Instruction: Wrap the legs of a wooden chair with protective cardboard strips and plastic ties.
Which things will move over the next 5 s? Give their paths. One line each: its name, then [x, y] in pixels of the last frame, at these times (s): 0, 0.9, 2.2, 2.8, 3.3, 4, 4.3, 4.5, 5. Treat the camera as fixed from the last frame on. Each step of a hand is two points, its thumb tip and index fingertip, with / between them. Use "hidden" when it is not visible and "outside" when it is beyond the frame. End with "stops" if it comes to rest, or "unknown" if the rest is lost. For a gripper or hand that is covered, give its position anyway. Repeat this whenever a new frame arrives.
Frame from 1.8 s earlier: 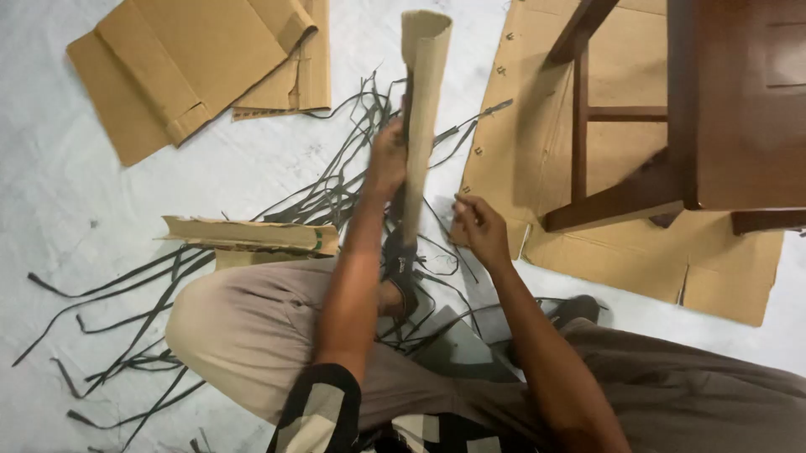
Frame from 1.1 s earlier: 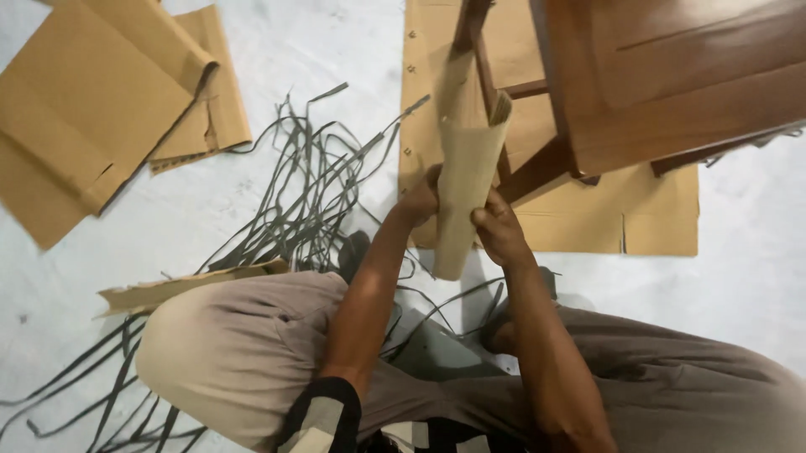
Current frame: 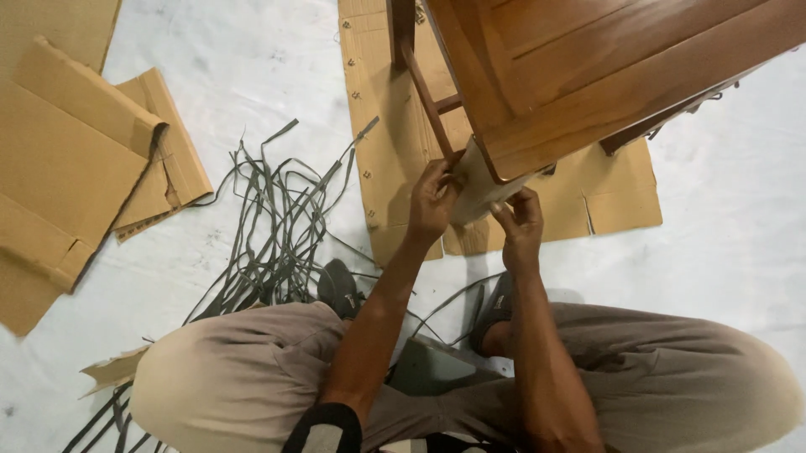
short black plastic tie: hidden hidden [370, 238] [405, 203] [403, 207] [340, 182] [385, 176] [414, 188] [530, 235]
left hand: [464, 177]/[464, 156] [480, 207]/[458, 158] [380, 231]/[386, 235] [407, 195]/[426, 197] [393, 184]/[413, 182] [309, 157]/[332, 148] [373, 159]/[395, 158] [404, 167]/[427, 168] [499, 198]/[448, 135]
right hand: [489, 205]/[506, 187] [505, 202]/[507, 195] [411, 265]/[412, 262] [427, 221]/[422, 208] [431, 241]/[429, 254] [467, 259]/[471, 267] [438, 219]/[433, 215] [430, 221]/[427, 215] [560, 208]/[555, 216]

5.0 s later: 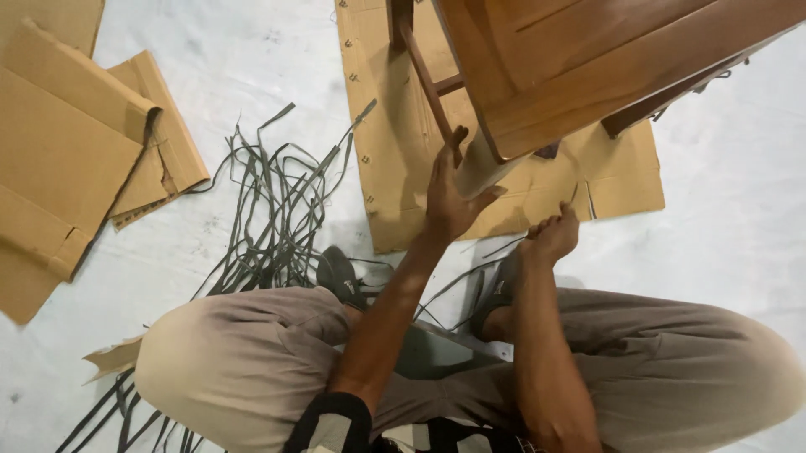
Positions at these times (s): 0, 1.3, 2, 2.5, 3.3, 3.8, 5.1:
curled cardboard sleeve: [480, 169] [492, 192] [488, 164] stops
short black plastic tie: [539, 229] [459, 155] [484, 172] [486, 173] [484, 185] [484, 179] [485, 177]
left hand: [510, 193]/[458, 129] [461, 145]/[474, 144] [462, 160]/[469, 163] [484, 174]/[483, 180] [481, 188]/[476, 182] [485, 198]/[480, 185] [481, 185]/[480, 182]
right hand: [569, 202]/[564, 210] [478, 181]/[527, 186] [489, 173]/[518, 167] [497, 181]/[489, 183] [487, 196]/[482, 202] [485, 172]/[482, 178] [491, 185]/[488, 176]

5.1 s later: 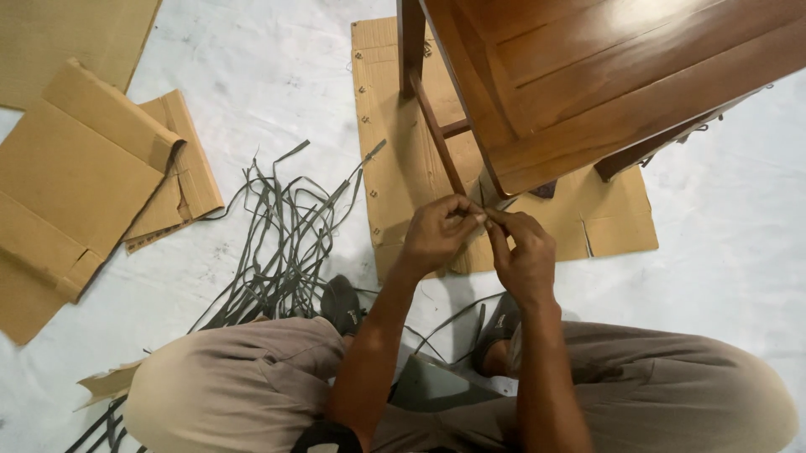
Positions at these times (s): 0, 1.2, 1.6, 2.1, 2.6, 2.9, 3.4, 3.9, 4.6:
left hand: [481, 220]/[480, 217] [480, 225]/[479, 208] [477, 213]/[478, 212] [470, 205]/[469, 202] [466, 199]/[465, 194] [460, 207]/[472, 211] [462, 213]/[472, 213] [472, 226]/[476, 221] [481, 210]/[481, 210]
right hand: [490, 220]/[488, 212] [494, 218]/[491, 214] [499, 223]/[502, 213] [517, 216]/[520, 218] [506, 231]/[505, 233] [521, 219]/[520, 220] [491, 224]/[491, 217] [486, 218]/[486, 208] [489, 214]/[489, 212]

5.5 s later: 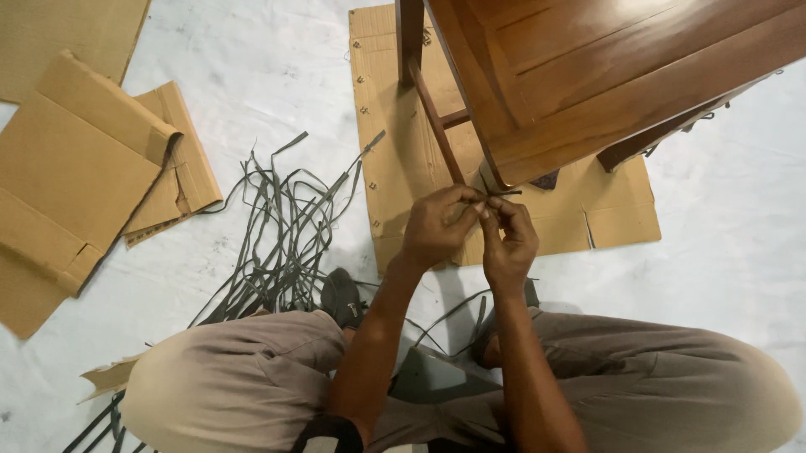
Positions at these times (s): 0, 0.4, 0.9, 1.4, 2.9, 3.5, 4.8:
left hand: [482, 210]/[482, 205] [480, 207]/[484, 200] [478, 201]/[478, 198] [471, 192]/[475, 186] [446, 223]/[435, 211] [355, 247]/[348, 239] [334, 225]/[319, 211]
right hand: [482, 208]/[487, 199] [488, 209]/[486, 203] [487, 210]/[485, 203] [494, 215]/[494, 219] [452, 244]/[454, 249] [420, 272]/[425, 276] [410, 274]/[416, 275]

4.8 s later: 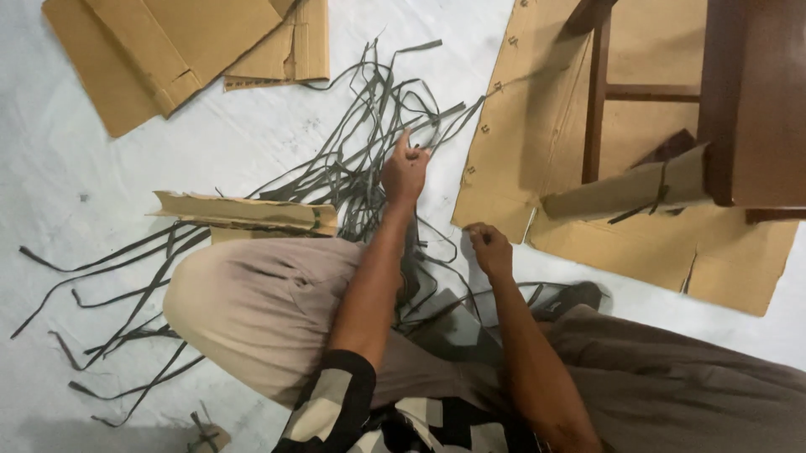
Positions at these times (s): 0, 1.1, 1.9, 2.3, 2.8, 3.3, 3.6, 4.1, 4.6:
tangled bundle of black plastic ties: [363, 164] [363, 164] [354, 162] [304, 133] [313, 133] [327, 129] [327, 129] [341, 117] [356, 111]
left hand: [423, 152]/[411, 131] [388, 170]/[378, 163] [363, 192]/[346, 181] [289, 145]/[275, 139] [340, 158]/[331, 152] [381, 196]/[383, 183] [378, 181]/[388, 170] [364, 118]/[352, 97] [380, 113]/[373, 100]
right hand: [470, 231]/[473, 234] [456, 234]/[455, 231] [458, 228]/[458, 225] [458, 228]/[459, 230] [456, 224]/[455, 222] [456, 224]/[455, 226] [456, 222]/[455, 221] [456, 222]/[453, 220] [449, 262]/[455, 260]

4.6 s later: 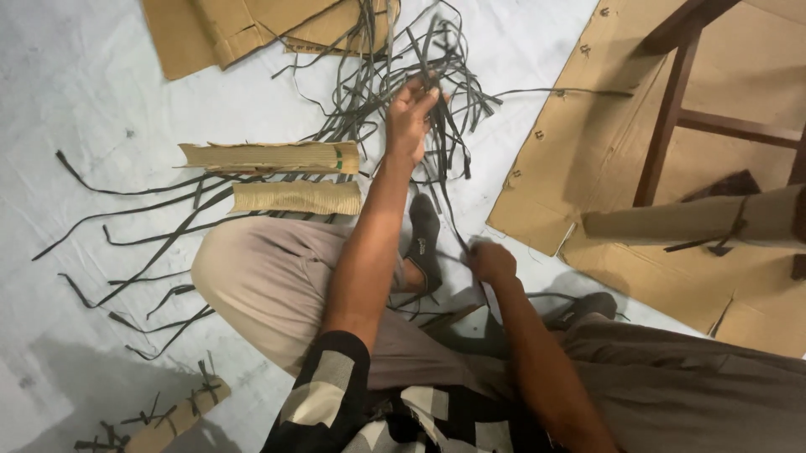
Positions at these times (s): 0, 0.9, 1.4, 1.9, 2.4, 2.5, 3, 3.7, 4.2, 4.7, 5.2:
tangled bundle of black plastic ties: [409, 88] [393, 99] [379, 93] stops
small bunch of black plastic ties: hidden [421, 137] [494, 169] [542, 171] [579, 148] [545, 164] [502, 190] [493, 175] stops
thin black plastic tie: hidden hidden hidden hidden hidden hidden [550, 181] [552, 191] [587, 218] [676, 284] [664, 189]
left hand: [435, 95]/[431, 79] [426, 129]/[419, 119] [498, 159]/[492, 146] [394, 123]/[350, 117] [516, 149]/[534, 150] [540, 161]/[543, 167] [504, 176]/[499, 177] [555, 188]/[555, 190] [593, 213]/[591, 215] [629, 168]/[634, 157] [661, 190]/[673, 190]
right hand: [468, 260]/[474, 259] [551, 189]/[544, 183] [487, 184]/[489, 188] [537, 172]/[533, 173] [587, 158]/[552, 171] [551, 175]/[531, 185] [523, 213]/[518, 219] [548, 219]/[535, 224] [597, 237]/[588, 240] [730, 262]/[708, 276] [696, 227]/[686, 247]

